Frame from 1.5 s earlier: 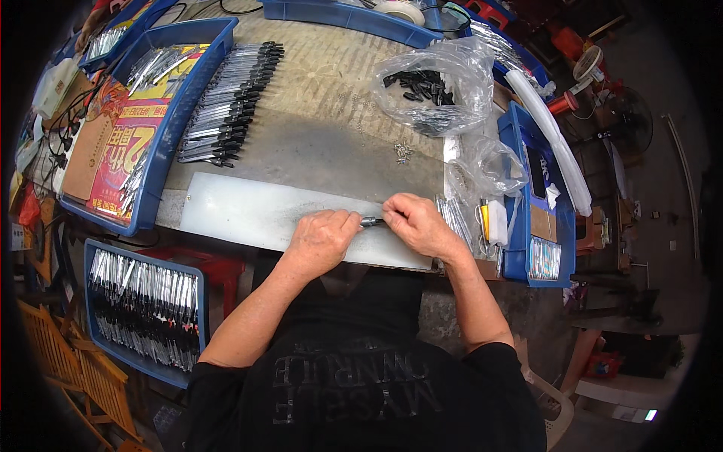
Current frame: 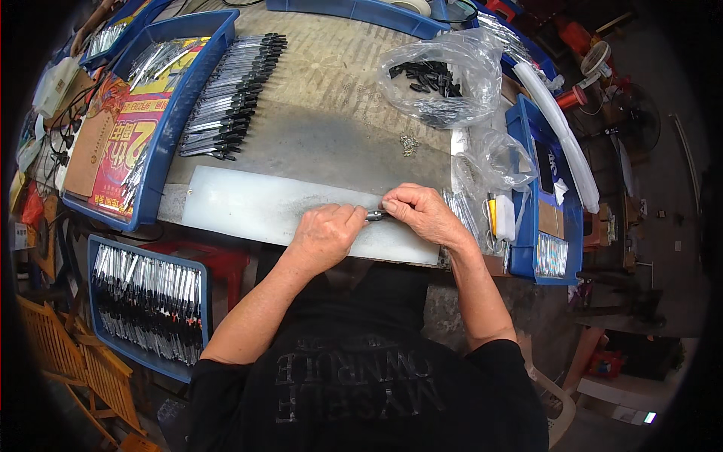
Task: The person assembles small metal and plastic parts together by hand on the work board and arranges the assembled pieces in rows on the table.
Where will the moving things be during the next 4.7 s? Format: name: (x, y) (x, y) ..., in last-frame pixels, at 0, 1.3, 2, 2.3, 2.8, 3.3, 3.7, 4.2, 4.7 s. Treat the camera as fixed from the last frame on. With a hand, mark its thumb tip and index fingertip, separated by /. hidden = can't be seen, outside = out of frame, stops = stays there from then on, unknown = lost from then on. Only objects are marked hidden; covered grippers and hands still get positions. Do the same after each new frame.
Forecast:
right hand: (383, 208)/(385, 205) (372, 211)/(376, 215) (418, 150)/(418, 149) (419, 148)/(421, 149) (401, 188)/(399, 189) (382, 207)/(383, 206) (387, 211)/(389, 209) (390, 217)/(391, 214) (386, 221)/(389, 219)

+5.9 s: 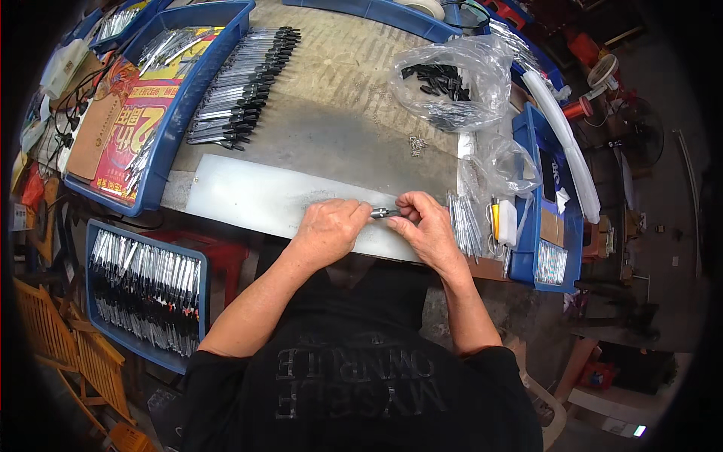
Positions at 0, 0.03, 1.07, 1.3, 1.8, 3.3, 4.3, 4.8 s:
clear pens with black grips: (377, 212) (377, 213) (380, 220) (380, 215) (380, 217) (267, 50) hidden hidden
left hand: (368, 219)/(363, 212) (368, 220)/(363, 212) (364, 224)/(363, 219) (366, 221)/(365, 217) (366, 224)/(364, 219) (257, 60)/(263, 54) (156, 131)/(151, 128) (155, 140)/(150, 136)
right hand: (391, 218)/(402, 205) (392, 219)/(401, 205) (383, 217)/(383, 221) (385, 209)/(384, 217) (386, 209)/(386, 219) (384, 215)/(385, 210) stops

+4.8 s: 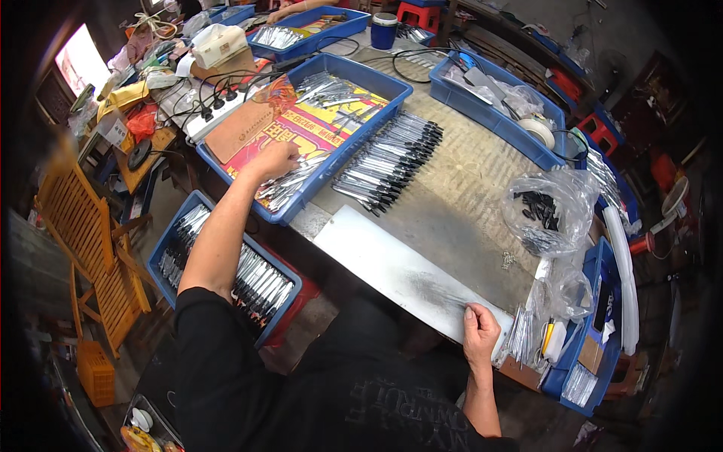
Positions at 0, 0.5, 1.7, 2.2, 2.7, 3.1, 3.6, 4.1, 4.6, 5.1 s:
clear pen barrel: hidden (329, 144) (447, 302) (438, 302) (438, 315) (460, 332) (457, 330) (456, 330) (455, 327) (443, 348)
clear pen barrel: hidden hidden hidden hidden (526, 324) (474, 325) (465, 324) (462, 325) (460, 324) hidden
left hand: (297, 167)/(293, 161) (336, 146)/(335, 148) (453, 302)/(449, 302) (441, 297)/(440, 298) (442, 302)/(441, 304) (465, 323)/(466, 323) (462, 325)/(465, 325) (462, 325)/(461, 329) (462, 323)/(457, 329) (448, 348)/(440, 344)
right hand: (470, 310)/(470, 306) (468, 309)/(469, 306) (448, 330)/(453, 332) (524, 332)/(529, 333) (524, 334)/(525, 338) (473, 337)/(470, 337) (463, 333)/(458, 333) (459, 333)/(455, 334) (458, 330)/(455, 332) (461, 337)/(465, 336)

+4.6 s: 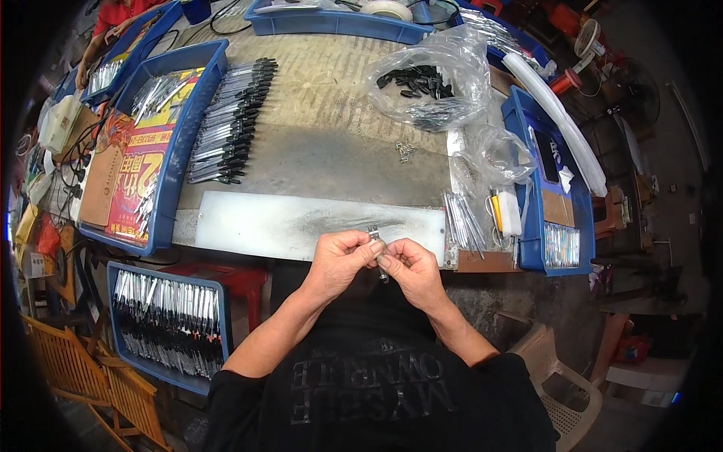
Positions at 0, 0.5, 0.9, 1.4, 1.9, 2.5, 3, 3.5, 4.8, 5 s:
clear pen barrel: (377, 253) (377, 281) (382, 237) (360, 212) (363, 216) (360, 212) (366, 229) (370, 249) (373, 258) (373, 255)
black pen grips: hidden hidden hidden hidden hidden (397, 171) (394, 224) (380, 246) (382, 257) (381, 253)
left hand: (380, 246)/(380, 254) (383, 278)/(372, 277) (384, 245)/(385, 235) (358, 218)/(354, 214) (358, 221)/(357, 215) (358, 217)/(354, 209) (359, 234)/(357, 226) (363, 252)/(362, 243) (364, 262)/(364, 252) (363, 261)/(363, 250)
right hand: (383, 254)/(382, 256) (388, 262)/(393, 258) (392, 226)/(395, 232) (409, 122)/(410, 121) (408, 102)/(410, 96) (397, 178)/(397, 162) (394, 232)/(393, 214) (385, 254)/(384, 238) (388, 264)/(389, 248) (386, 261)/(388, 247)

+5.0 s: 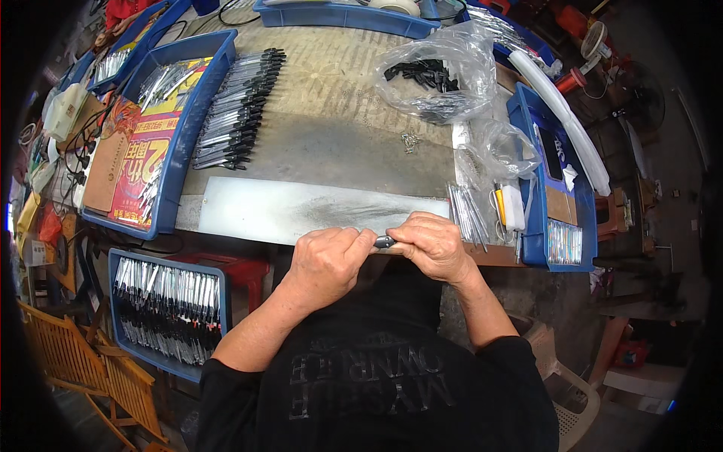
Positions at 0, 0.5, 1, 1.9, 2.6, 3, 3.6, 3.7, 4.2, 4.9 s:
clear pen barrel: (377, 242) (379, 240) (381, 234) (373, 209) (374, 211) (373, 210) (373, 210) (373, 210) (375, 212) (389, 206)
black pen grips: (385, 241) (387, 239) (389, 233) (380, 208) (380, 209) (379, 210) (378, 210) (379, 211) (381, 211) (395, 204)
left hand: (367, 248)/(367, 237) (360, 245)/(368, 235) (368, 238)/(373, 229) (365, 216)/(364, 210) (369, 217)/(363, 209) (369, 217)/(363, 210) (368, 218)/(361, 213) (368, 218)/(361, 212) (370, 219)/(363, 214) (372, 212)/(369, 212)
right hand: (390, 249)/(392, 234) (392, 245)/(393, 230) (394, 237)/(395, 223) (418, 181)/(418, 164) (423, 141)/(425, 143) (423, 141)/(424, 140) (419, 143)/(424, 145) (420, 142)/(424, 145) (428, 145)/(427, 146) (411, 181)/(418, 189)

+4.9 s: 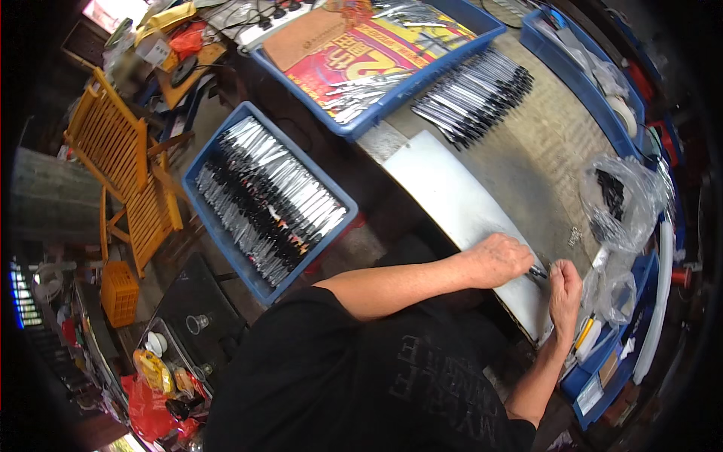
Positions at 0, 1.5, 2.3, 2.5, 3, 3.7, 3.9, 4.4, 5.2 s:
clear pen barrel: (534, 271) (522, 268) (519, 267) (518, 268) (522, 263) (518, 263) (518, 261) (523, 265) (528, 268)
black pen grips: (539, 273) (524, 270) (520, 268) (520, 270) (525, 265) (520, 265) (520, 263) (525, 267) (530, 269)
right hand: (557, 265)/(555, 274) (533, 272)/(534, 273) (526, 270)/(530, 273) (524, 270)/(529, 273) (538, 264)/(537, 262) (529, 261)/(524, 265) (528, 260)/(526, 263) (533, 265)/(524, 271) (538, 265)/(529, 276)

